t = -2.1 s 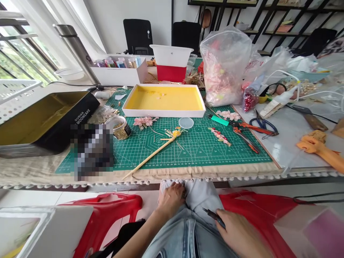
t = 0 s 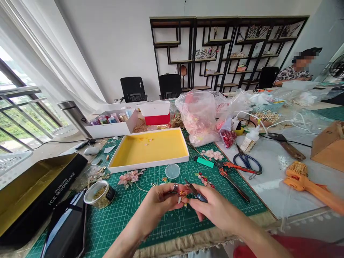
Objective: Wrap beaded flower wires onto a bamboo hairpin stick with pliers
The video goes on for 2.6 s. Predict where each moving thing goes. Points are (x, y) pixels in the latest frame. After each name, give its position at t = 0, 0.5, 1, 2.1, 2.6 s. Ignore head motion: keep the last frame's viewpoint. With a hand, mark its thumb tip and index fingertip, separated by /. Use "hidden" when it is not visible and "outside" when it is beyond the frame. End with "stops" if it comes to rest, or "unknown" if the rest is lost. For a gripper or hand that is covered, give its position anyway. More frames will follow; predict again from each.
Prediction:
dark blue-handled pliers: (198, 195) (206, 187) (206, 191) (205, 188) (200, 183)
yellow beaded flower wire dangle: (184, 199) (187, 201) (190, 201) (194, 207) (192, 210)
left hand: (186, 196)/(189, 190) (182, 188)/(183, 185) (181, 185)/(183, 179) (184, 188)/(186, 186) (183, 184)/(184, 189)
right hand: (191, 200)/(187, 202) (196, 196)/(195, 197) (200, 200)/(200, 203) (192, 189)/(191, 197) (186, 191)/(188, 193)

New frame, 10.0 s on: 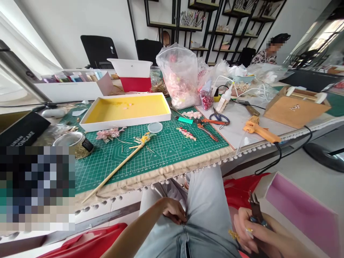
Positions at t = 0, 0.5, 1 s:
dark blue-handled pliers: (256, 213) (248, 207) hidden
yellow beaded flower wire dangle: (236, 234) (231, 227) hidden
left hand: (187, 223)/(187, 224) (188, 221)/(185, 220) (171, 159)/(172, 163)
right hand: (242, 214)/(252, 236) (238, 209)/(244, 229) unknown

